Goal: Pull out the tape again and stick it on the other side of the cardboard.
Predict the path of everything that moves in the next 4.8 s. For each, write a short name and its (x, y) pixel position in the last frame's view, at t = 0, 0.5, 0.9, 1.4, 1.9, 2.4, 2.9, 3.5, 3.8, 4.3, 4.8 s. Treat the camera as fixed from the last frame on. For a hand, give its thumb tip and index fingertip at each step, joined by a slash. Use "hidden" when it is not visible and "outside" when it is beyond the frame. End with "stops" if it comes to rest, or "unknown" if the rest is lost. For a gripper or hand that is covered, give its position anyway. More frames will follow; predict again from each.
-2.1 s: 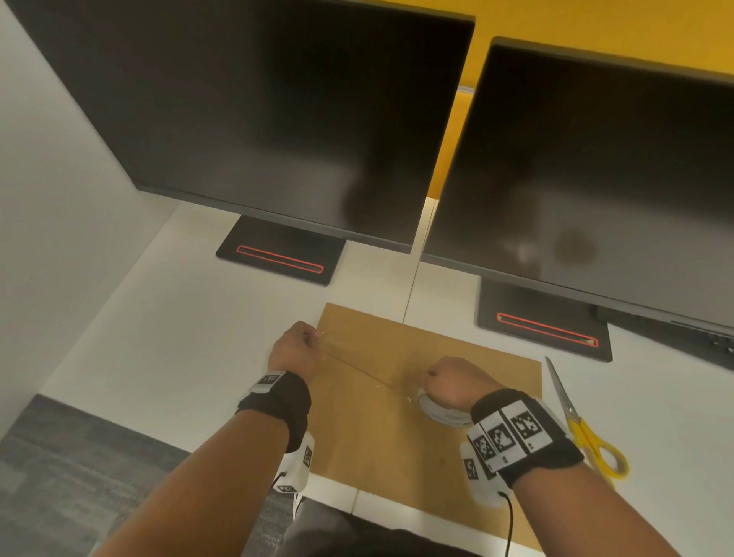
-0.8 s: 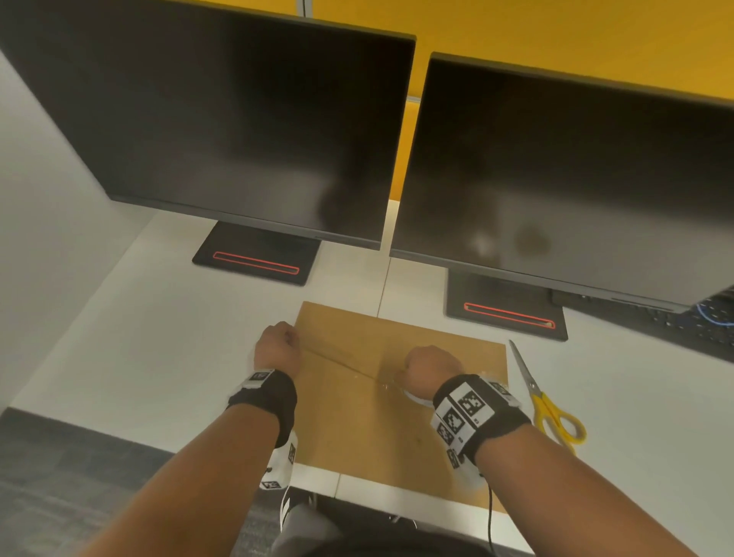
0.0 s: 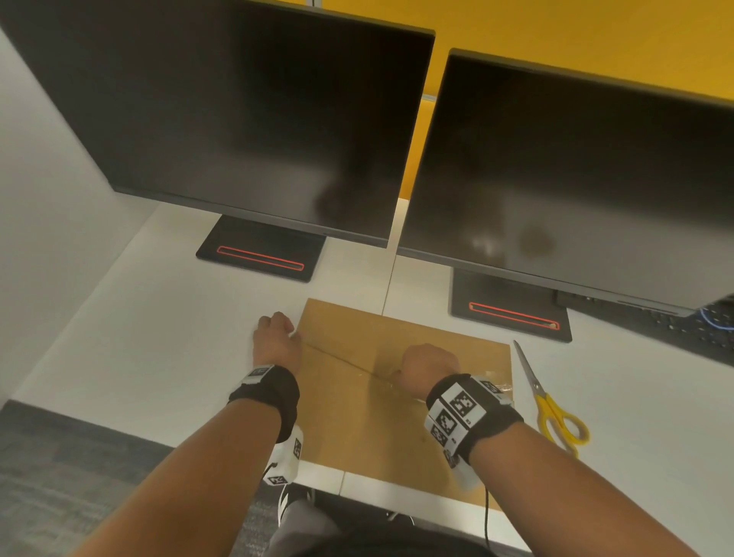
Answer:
roll of clear tape: (421, 392) (422, 390) (428, 389) (427, 389) (434, 394) (437, 396) (436, 399) (449, 396) (444, 392) (442, 384) (413, 365)
left hand: (294, 332)/(289, 330) (312, 336)/(313, 327) (338, 348)/(339, 345) (354, 356)/(337, 340) (372, 368)/(333, 330) (383, 369)/(374, 365) (392, 373)/(372, 354) (387, 373)/(390, 367) (398, 388)/(403, 388) (428, 366)/(420, 367) (405, 349)/(399, 358)
right hand: (401, 370)/(413, 377) (397, 369)/(412, 377) (405, 361)/(416, 380) (409, 371)/(419, 382) (415, 379)/(425, 386) (416, 377)/(427, 385) (412, 379)/(424, 385) (430, 359)/(430, 365) (430, 358)/(428, 362) (451, 344)/(448, 350) (544, 412)/(542, 386)

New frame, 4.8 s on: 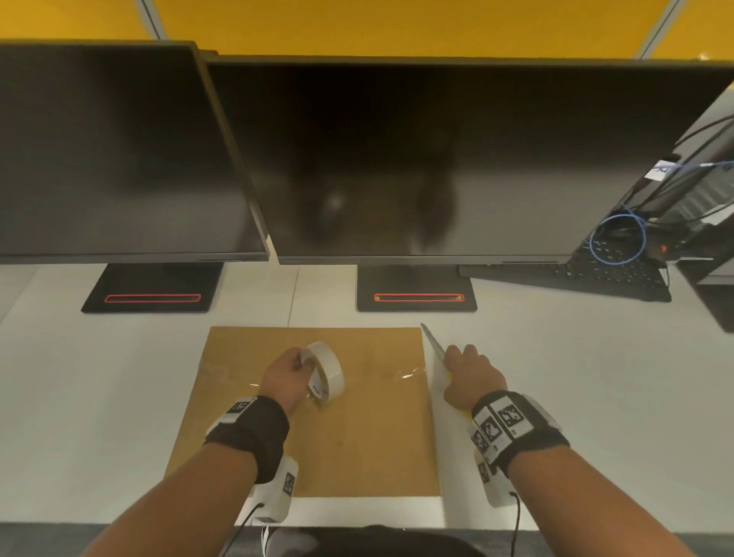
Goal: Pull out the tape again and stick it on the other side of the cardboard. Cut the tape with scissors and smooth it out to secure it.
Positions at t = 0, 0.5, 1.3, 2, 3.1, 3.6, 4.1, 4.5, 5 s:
roll of clear tape: (322, 371) (321, 370) (306, 363) (311, 358) (314, 355) (312, 337) (337, 352) (389, 342) (396, 348)
yellow-handled scissors: (452, 368) (453, 371) (400, 394) (359, 401) (356, 400) (352, 398) (406, 368) (444, 370) (450, 384)
left hand: (309, 357)/(308, 367) (310, 357)/(308, 366) (292, 347)/(294, 367) (300, 345)/(300, 360) (300, 341)/(301, 357) (300, 339)/(300, 364) (320, 336)/(318, 339) (374, 334)/(369, 348) (386, 337)/(375, 354)
right hand: (453, 386)/(451, 360) (461, 374)/(455, 354) (411, 409)/(397, 390) (381, 416)/(354, 397) (378, 407)/(347, 392) (372, 407)/(344, 390) (412, 394)/(407, 361) (452, 387)/(448, 368) (459, 397)/(454, 379)

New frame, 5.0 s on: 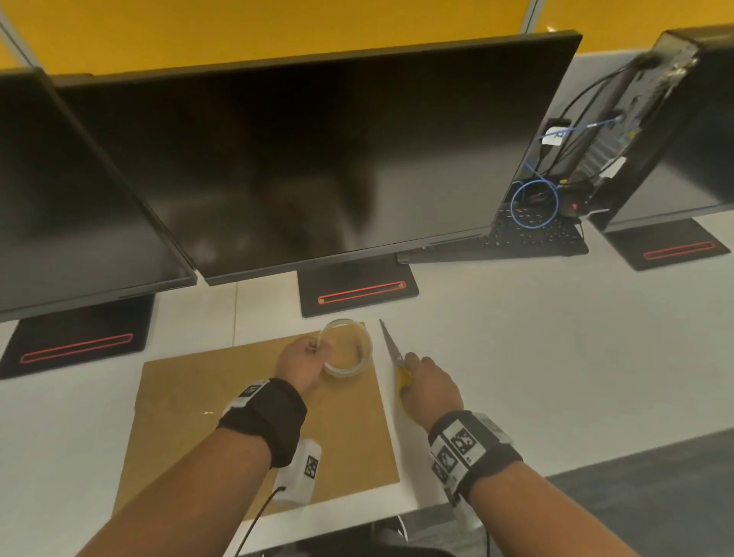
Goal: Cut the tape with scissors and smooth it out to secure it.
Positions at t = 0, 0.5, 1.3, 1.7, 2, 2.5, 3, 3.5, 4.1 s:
roll of clear tape: (344, 347) (362, 348) (412, 344) (409, 354) stops
yellow-handled scissors: (403, 370) (425, 362) (455, 350) (453, 345) (455, 352) stops
left hand: (331, 338)/(325, 357) (351, 343)/(344, 360) (407, 350)/(391, 355) (369, 341)/(368, 338) (278, 357)/(282, 342) (260, 401)/(253, 367) (262, 403)/(253, 370) (260, 403)/(253, 370) (242, 399)/(244, 367)
right hand: (411, 380)/(406, 365) (436, 376)/(432, 360) (462, 362)/(459, 353) (454, 360)/(450, 346) (361, 384)/(354, 378) (278, 429)/(264, 397) (276, 442)/(280, 389) (309, 414)/(344, 355) (309, 413)/(331, 351)

